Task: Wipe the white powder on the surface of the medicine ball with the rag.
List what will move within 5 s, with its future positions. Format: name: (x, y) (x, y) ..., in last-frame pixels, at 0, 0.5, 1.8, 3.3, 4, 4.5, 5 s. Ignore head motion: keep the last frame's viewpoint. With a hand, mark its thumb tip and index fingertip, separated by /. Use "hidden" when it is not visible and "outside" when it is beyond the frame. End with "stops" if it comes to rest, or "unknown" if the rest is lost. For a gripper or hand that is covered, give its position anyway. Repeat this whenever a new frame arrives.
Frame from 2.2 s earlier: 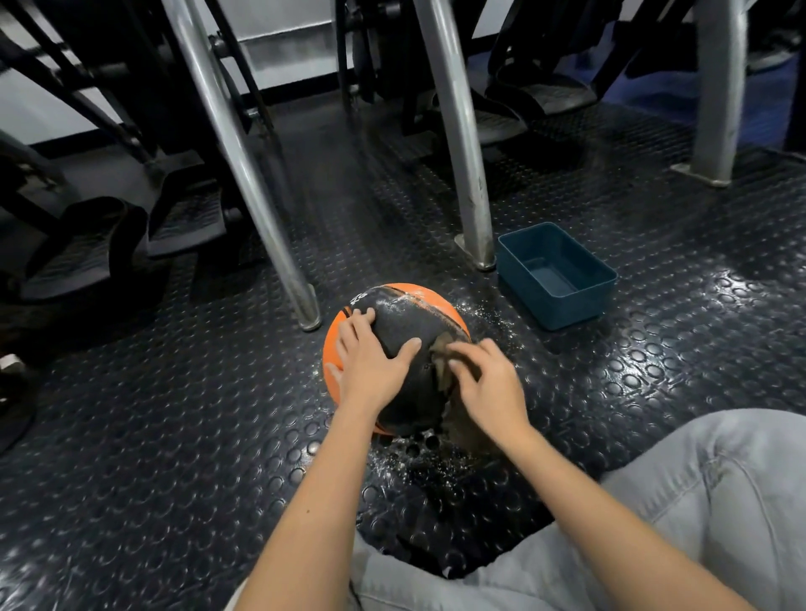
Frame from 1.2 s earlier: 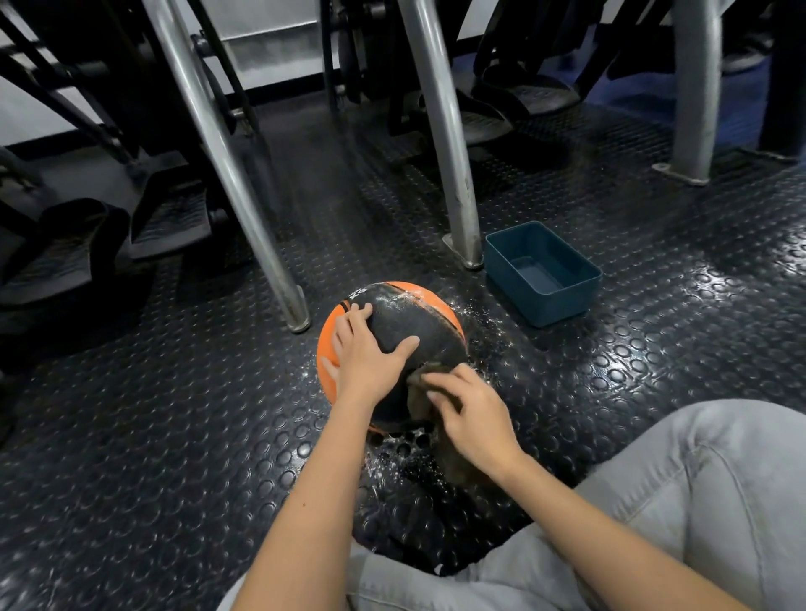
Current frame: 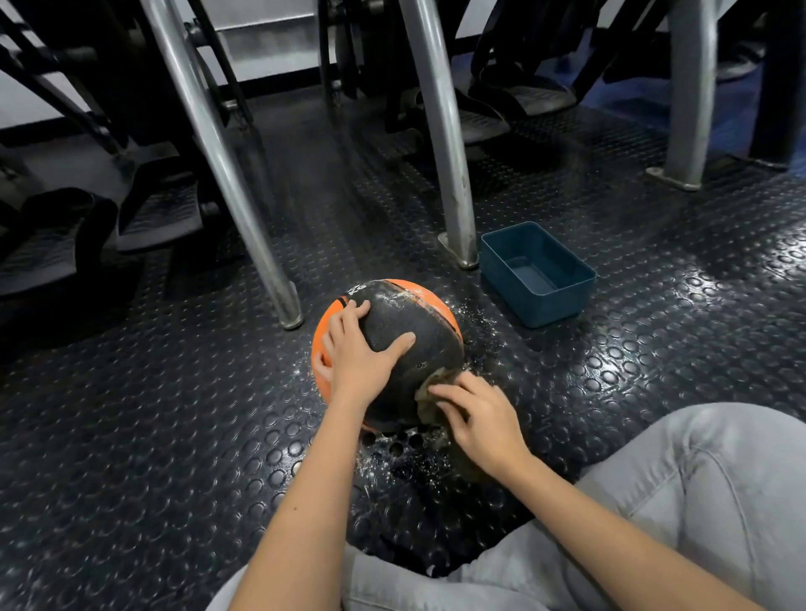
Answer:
orange and black medicine ball: (387, 355) (384, 356) (379, 367) (390, 371) (400, 374) stops
olive-brown rag: (445, 416) (465, 415) (439, 393) (491, 386) (455, 414) (450, 408) (461, 401)
left hand: (408, 328)/(365, 299) (400, 335)/(360, 302) (377, 353)/(343, 321) (405, 368)/(375, 324) (416, 380)/(388, 334) (424, 380)/(397, 334) (424, 379)/(394, 334)
right hand: (442, 400)/(432, 390) (461, 379)/(452, 368) (439, 388)/(435, 372) (492, 348)/(486, 336) (443, 374)/(435, 366) (444, 378)/(437, 368) (458, 369)/(453, 358)

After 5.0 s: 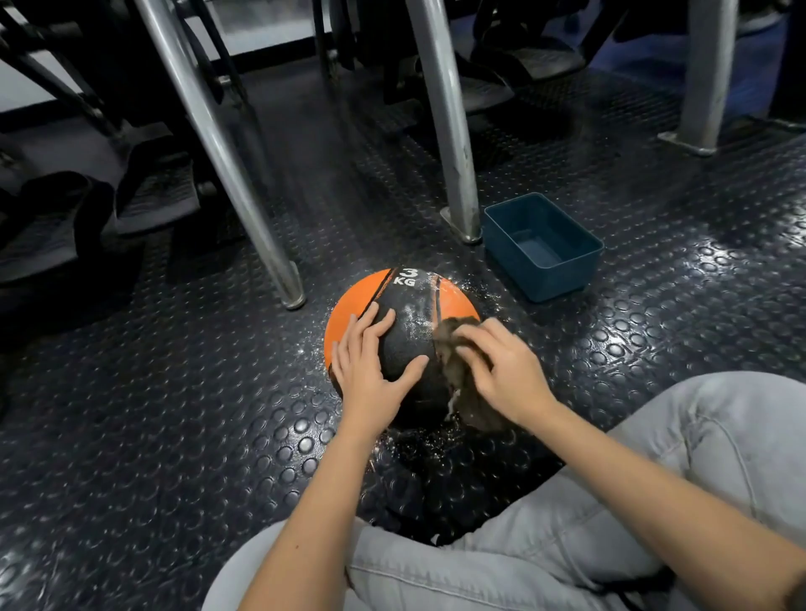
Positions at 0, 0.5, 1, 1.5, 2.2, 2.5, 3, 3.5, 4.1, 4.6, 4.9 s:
orange and black medicine ball: (403, 348) (402, 344) (396, 341) (395, 340) (393, 337) (394, 340) (395, 337) stops
olive-brown rag: (463, 375) (459, 375) (456, 379) (450, 413) (464, 352) (449, 337) (452, 360) (470, 308) (453, 339) (484, 308) (452, 338)
left hand: (425, 354)/(394, 310) (420, 347)/(389, 300) (411, 342)/(378, 296) (404, 336)/(371, 291) (411, 333)/(380, 290) (438, 359)/(388, 292) (439, 352)/(390, 284) (430, 339)/(389, 259) (430, 336)/(394, 257) (435, 343)/(394, 260) (430, 344)/(389, 263)
right hand: (460, 344)/(455, 333) (457, 347)/(451, 336) (454, 342)/(449, 330) (445, 390)/(441, 373) (467, 326)/(459, 314) (445, 314)/(436, 308) (430, 320)/(420, 319) (451, 283)/(439, 274) (425, 300)/(413, 296) (455, 273)/(445, 266) (429, 306)/(419, 298)

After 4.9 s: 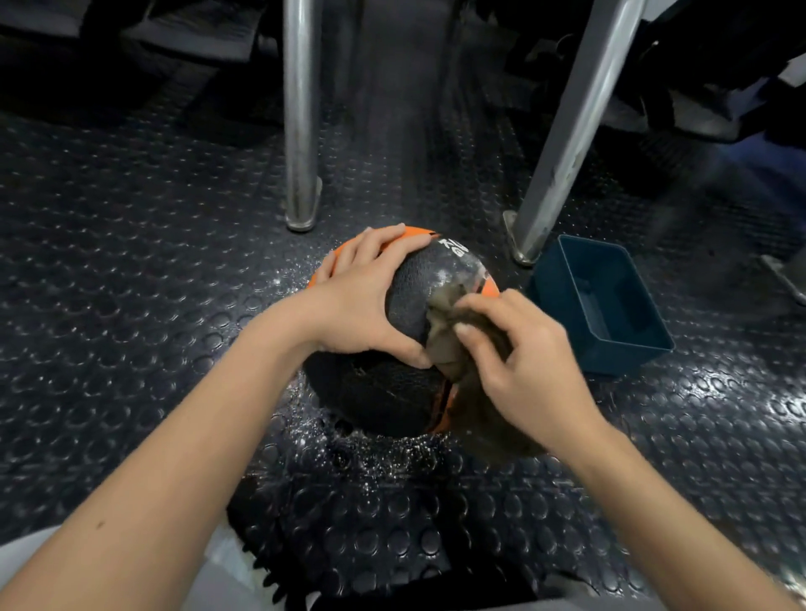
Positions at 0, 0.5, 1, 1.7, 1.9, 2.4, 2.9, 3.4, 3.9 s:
orange and black medicine ball: (402, 331) (402, 328) (404, 330) (407, 331) (411, 331) (418, 328) (420, 329) (419, 337) (421, 341)
olive-brown rag: (469, 375) (459, 375) (510, 357) (514, 343) (547, 371) (535, 362) (558, 370) (544, 354) (550, 364)
left hand: (438, 371)/(437, 236) (442, 354)/(428, 222) (470, 357)/(458, 231) (477, 360)/(462, 232) (477, 361)/(462, 235) (488, 362)/(478, 239) (478, 363)/(464, 240) (495, 354)/(487, 246) (486, 365)/(486, 257)
right hand: (461, 320)/(453, 301) (454, 331)/(448, 314) (499, 298)/(490, 276) (495, 288)/(489, 267) (531, 316)/(523, 297) (522, 298)/(513, 280) (540, 308)/(535, 297) (526, 296)/(512, 278) (531, 304)/(517, 289)

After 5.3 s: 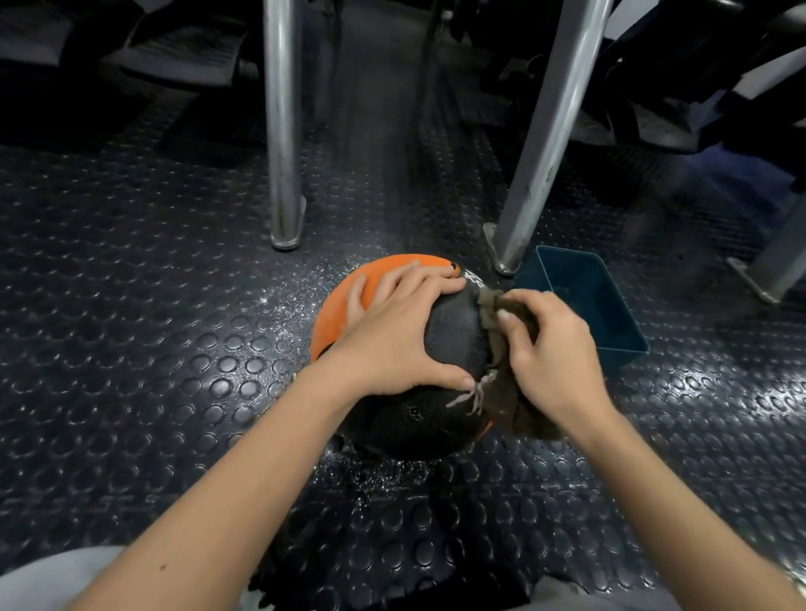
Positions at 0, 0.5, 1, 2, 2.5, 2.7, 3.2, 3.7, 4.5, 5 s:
orange and black medicine ball: (408, 355) (394, 346) (392, 346) (390, 342) (389, 345) (390, 342) (398, 347) (407, 350) (399, 379) (401, 379)
olive-brown rag: (509, 368) (512, 340) (468, 368) (518, 332) (475, 365) (541, 335) (501, 333) (493, 373) (539, 374) (539, 356)
left hand: (477, 382)/(471, 277) (447, 366)/(433, 259) (437, 364)/(430, 258) (444, 345)/(430, 251) (434, 321)/(422, 257) (434, 318)/(422, 254) (424, 387)/(440, 264) (463, 379)/(461, 266) (393, 272)/(375, 255) (397, 269)/(376, 250)
right hand: (500, 309)/(495, 296) (510, 293)/(506, 275) (475, 318)/(462, 302) (528, 270)/(524, 255) (484, 310)/(474, 294) (550, 295)/(546, 282) (498, 277)/(490, 259) (482, 311)/(473, 300) (522, 321)/(515, 307) (524, 308)/(525, 281)

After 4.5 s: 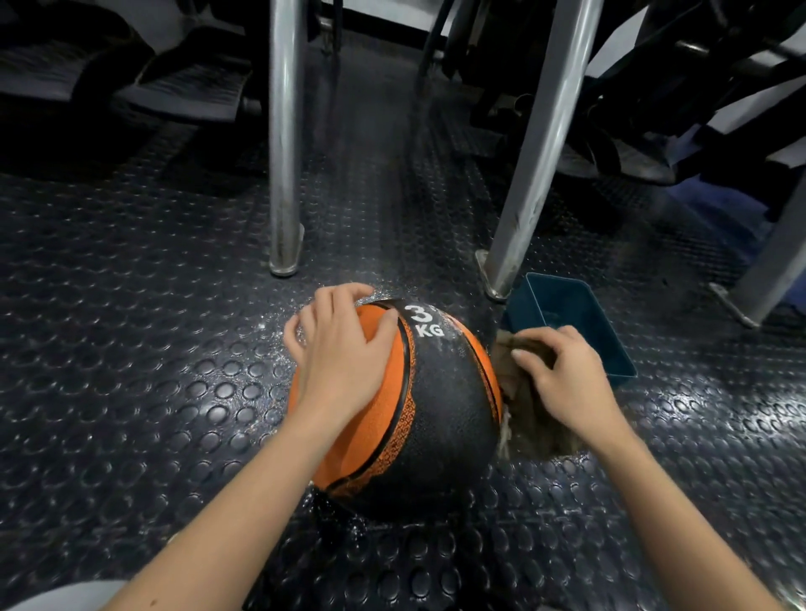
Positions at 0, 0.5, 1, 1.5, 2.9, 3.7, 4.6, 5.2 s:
orange and black medicine ball: (395, 407) (397, 407) (400, 408) (397, 408) (411, 409) (405, 409) (400, 408) (370, 405)
olive-brown rag: (530, 401) (530, 384) (493, 363) (467, 370) (531, 404) (489, 383) (513, 393) (454, 389)
left hand: (390, 303)/(372, 287) (393, 300)/(373, 281) (423, 313)/(381, 280) (425, 316)/(382, 277) (450, 354)/(411, 297) (457, 362)/(414, 297) (435, 364)/(418, 301) (390, 296)/(375, 287)
right hand: (513, 349)/(505, 335) (514, 337)/(514, 312) (490, 333)/(469, 324) (473, 341)/(445, 331) (515, 359)/(495, 350) (483, 345)/(459, 336) (500, 345)/(481, 335) (449, 358)/(433, 347)

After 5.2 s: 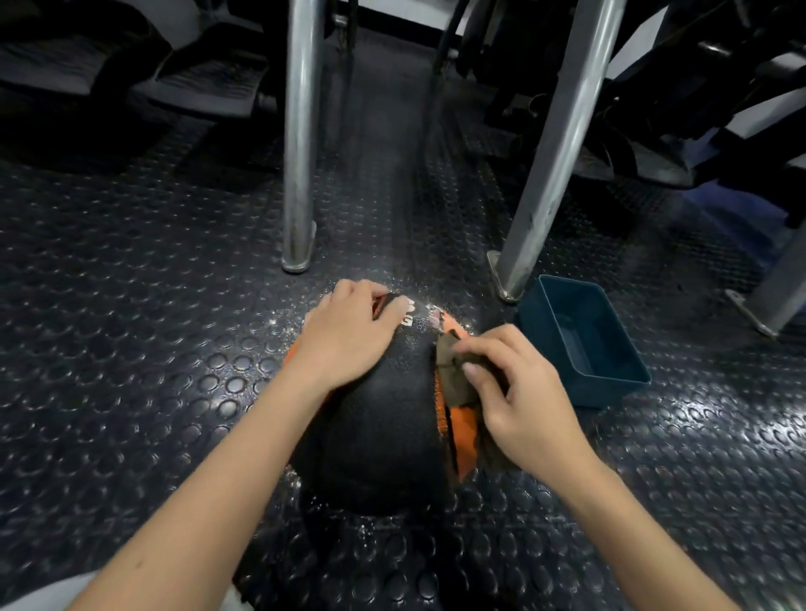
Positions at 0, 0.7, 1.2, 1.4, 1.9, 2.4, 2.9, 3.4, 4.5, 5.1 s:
orange and black medicine ball: (382, 404) (357, 394) (370, 403) (368, 401) (369, 399) (368, 390) (374, 385) (373, 385) (375, 385) (383, 382)
olive-brown rag: (469, 391) (482, 390) (489, 381) (455, 430) (481, 413) (487, 373) (485, 357) (458, 390) (492, 382) (469, 376)
left hand: (405, 295)/(389, 285) (354, 281)/(357, 256) (411, 387)/(389, 305) (416, 413)/(400, 321) (424, 410)/(406, 320) (426, 401)/(405, 310) (445, 401)/(425, 304) (443, 402)/(425, 305) (448, 404)/(428, 306) (418, 409)/(418, 311)
right hand: (464, 359)/(448, 347) (486, 358)/(475, 344) (500, 347)/(490, 328) (462, 395)/(447, 378) (491, 378)/(480, 359) (508, 360)/(483, 339) (508, 335)/(483, 310) (483, 355)/(460, 332) (512, 342)/(493, 314) (483, 342)/(483, 322)

